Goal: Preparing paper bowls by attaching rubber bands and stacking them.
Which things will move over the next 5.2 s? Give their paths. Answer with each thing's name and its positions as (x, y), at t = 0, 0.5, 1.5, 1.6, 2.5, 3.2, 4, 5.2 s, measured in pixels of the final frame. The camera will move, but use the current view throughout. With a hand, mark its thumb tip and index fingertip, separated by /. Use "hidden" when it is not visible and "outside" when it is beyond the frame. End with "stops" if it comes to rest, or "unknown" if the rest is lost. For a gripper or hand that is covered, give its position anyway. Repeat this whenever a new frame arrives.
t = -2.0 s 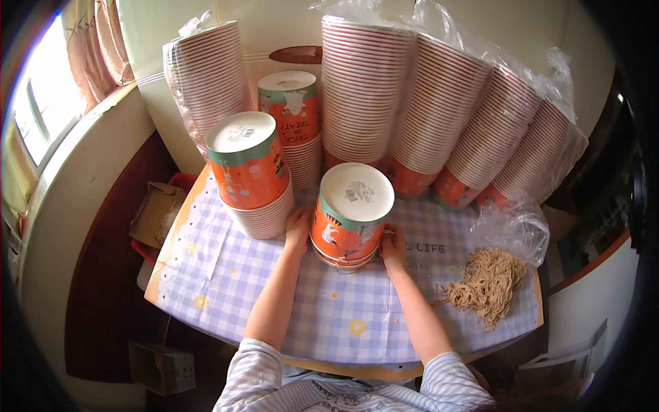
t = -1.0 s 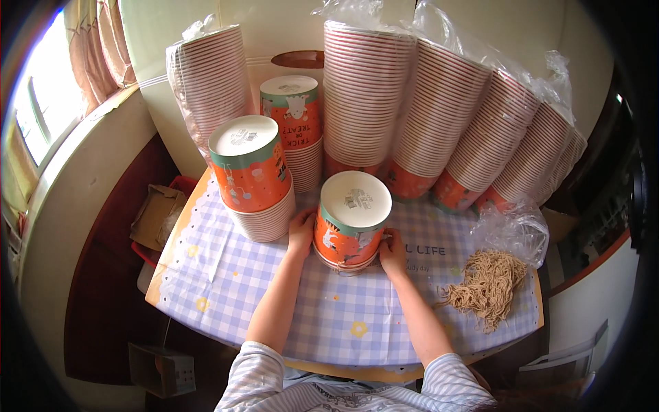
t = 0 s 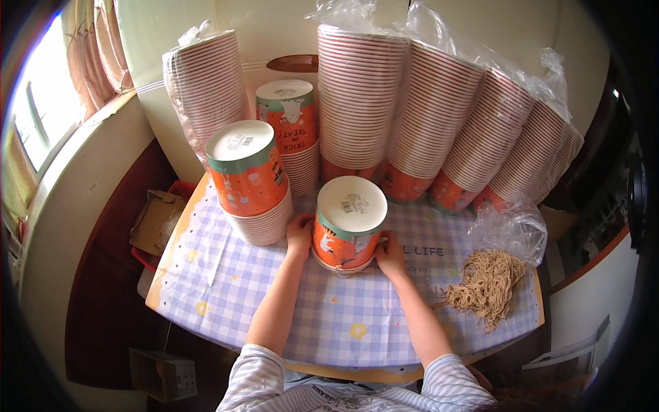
short stack of orange paper bowls with rubber bands: (347, 227) (347, 225) (326, 213) (326, 213) (326, 212) (326, 218) (257, 209) (257, 209)
taller stack of orange paper bowls: (251, 184) (251, 184) (255, 187) (254, 187) (267, 217) (267, 217) (267, 217) (252, 196)
orange paper bowl: hidden hidden hidden hidden (203, 125) (409, 178) (408, 167) (401, 215)
orange paper bowl: hidden hidden hidden hidden (228, 184) (438, 230) (434, 222) (465, 226)
left hand: (312, 219)/(314, 215) (310, 219)/(312, 215) (252, 173)/(238, 155) (250, 171)/(235, 155) (198, 134)/(179, 118) (421, 197)/(419, 177) (412, 176)/(400, 156) (250, 175)/(236, 161)
right hand: (381, 243)/(380, 234) (380, 240)/(379, 233) (351, 249)/(358, 233) (352, 249)/(358, 233) (351, 249)/(358, 224) (348, 253)/(357, 235) (460, 221)/(461, 219) (352, 252)/(370, 222)

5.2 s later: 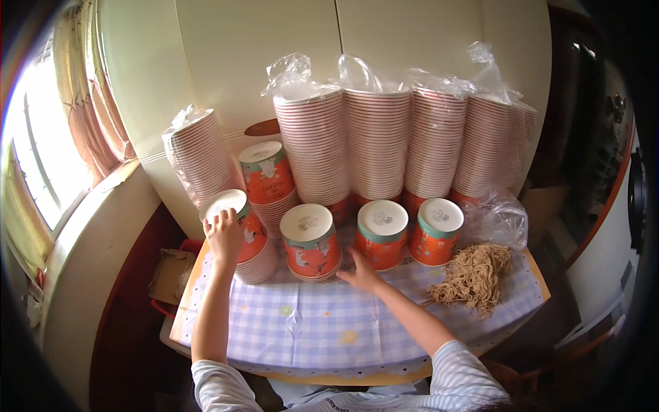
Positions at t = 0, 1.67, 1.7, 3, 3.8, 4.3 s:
taller stack of orange paper bowls: (244, 237) (201, 287) (201, 287) (213, 291) (237, 283) (237, 283)
orange paper bowl: hidden (191, 193) (212, 183) (327, 244) stops
orange paper bowl: hidden hidden hidden hidden (218, 201) (355, 199)
left hand: (242, 223)/(230, 214) (172, 218)/(164, 209) (185, 206)/(178, 196) (212, 266)/(195, 250) (206, 206)/(197, 195) (354, 199)/(346, 189)
right hand: (337, 273)/(349, 247) (295, 290)/(298, 268) (296, 296)/(298, 275) unknown

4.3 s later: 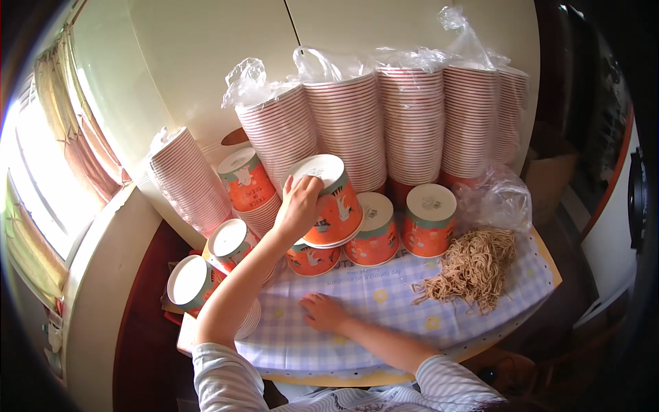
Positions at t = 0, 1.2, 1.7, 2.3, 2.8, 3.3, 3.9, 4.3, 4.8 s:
taller stack of orange paper bowls: (206, 294) (206, 294) (206, 294) (206, 294) (210, 297) (251, 311) stops
orange paper bowl: (325, 199) (320, 187) (309, 198) (324, 206) stops
orange paper bowl: hidden (371, 220) (408, 189) (399, 189) stops
orange paper bowl: hidden hidden hidden hidden hidden (237, 293) (331, 130) (346, 145) (347, 144)
left hand: (328, 197)/(319, 189) (286, 183)/(278, 183) (305, 191)/(301, 188) (269, 246)/(257, 220) (207, 304)/(196, 301) (220, 305)/(205, 300) (312, 123)/(297, 113) (333, 143)/(330, 105) (255, 336)/(237, 323)
right hand: (306, 317)/(302, 303) (383, 239)/(376, 242) (424, 226)/(417, 225) (399, 238)/(391, 242) (376, 255)/(370, 260) (366, 264)/(362, 268) (358, 270)/(356, 272) stops

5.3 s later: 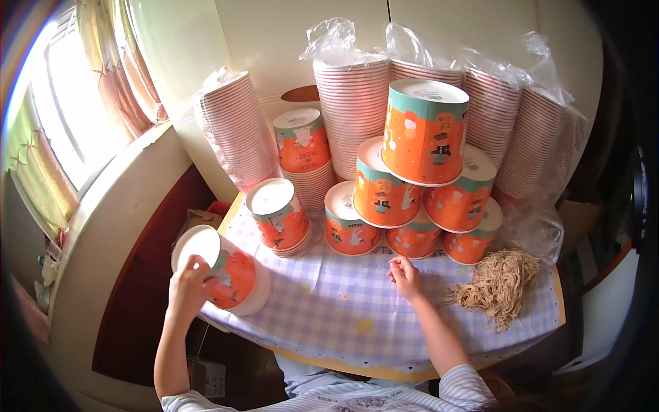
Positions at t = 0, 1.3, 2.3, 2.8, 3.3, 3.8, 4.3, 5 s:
short stack of orange paper bowls with rubber bands: (279, 216) (279, 216) (279, 216) (279, 216) (279, 216) (278, 215) (263, 227) (217, 267)
taller stack of orange paper bowls: (223, 273) (222, 278) (222, 278) (222, 278) (225, 262) (336, 273) stops
orange paper bowl: hidden hidden (356, 290) (359, 289) (410, 298) (420, 317) (402, 332) (399, 338)
orange paper bowl: hidden (215, 196) (218, 229) (194, 248) hidden hidden hidden hidden
left hand: (216, 284)/(207, 276) (221, 235)/(205, 247) (230, 235)/(229, 220) (182, 258)/(168, 257) (192, 254)/(195, 239) (267, 234)/(267, 221) (264, 223)/(263, 221) (197, 276)/(198, 274)
right hand: (391, 263)/(389, 264) (389, 266)/(388, 265) (385, 271)/(381, 263) (390, 269)/(387, 263) (444, 276)/(441, 267) (455, 295)/(453, 287) (436, 304)/(433, 296) (426, 305)/(423, 297)

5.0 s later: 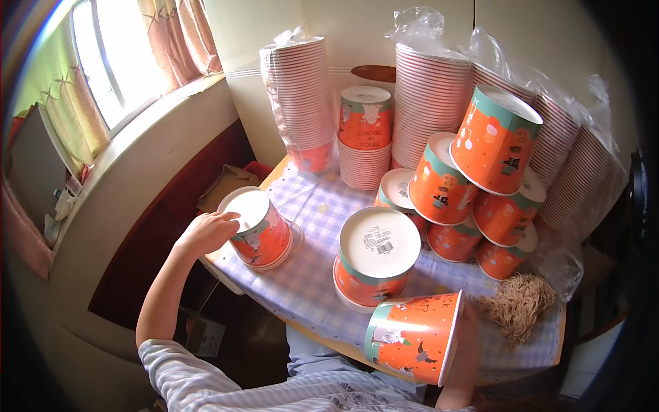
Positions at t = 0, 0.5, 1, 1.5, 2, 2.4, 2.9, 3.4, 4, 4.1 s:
short stack of orange paper bowls with rubber bands: (256, 229) (259, 229) (259, 229) (259, 229) (285, 230) (275, 235) (275, 232) (267, 232) stops
taller stack of orange paper bowls: (375, 259) (378, 256) (335, 207) (338, 183) stops
orange paper bowl: (416, 337) (399, 341) (390, 339) (400, 333) (409, 328) (411, 329) (409, 316) (422, 270) (417, 276) (418, 277)
left hand: (232, 235)/(232, 232) (367, 300)/(378, 289) (326, 214)/(335, 206) (253, 179)/(244, 162) (261, 208)/(257, 199) (238, 210)/(242, 206) (259, 206)/(255, 188) (398, 252)/(399, 236) (386, 251)/(387, 246) (386, 252)/(387, 246)
right hand: (450, 310)/(448, 302) (434, 316)/(433, 310) (429, 317)/(425, 309) (436, 317)/(435, 309) (445, 314)/(443, 304) (447, 314)/(445, 305) (448, 297)/(445, 289) (452, 275)/(456, 263) (464, 281)/(451, 262) (464, 281)/(450, 262)

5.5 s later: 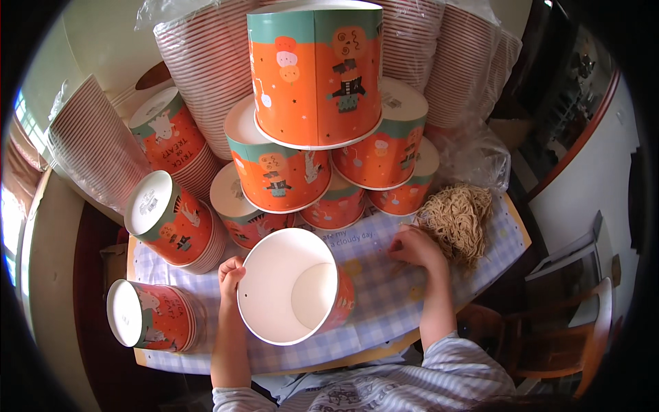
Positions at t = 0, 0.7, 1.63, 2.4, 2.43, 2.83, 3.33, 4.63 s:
orange paper bowl: (293, 286) (301, 280) (279, 269) (288, 273) (288, 272) (289, 273) (289, 273) (276, 276)
tan rubber band: hidden (384, 245) (330, 249) (318, 259) (318, 259) (319, 258) (320, 258) (322, 287)
left hand: (241, 268)/(240, 278) (252, 259)/(248, 265) (320, 296)/(317, 276) (300, 299)/(301, 280) (300, 299)/(301, 280) (302, 299)/(303, 280) (304, 302)/(305, 283) (324, 297)/(317, 300)
right hand: (391, 254)/(395, 249) (381, 253)/(381, 246) (341, 255)/(342, 243) (326, 264)/(327, 255) (326, 263)/(326, 255) (330, 260)/(328, 253) (330, 262)/(328, 256) (339, 289)/(328, 284)

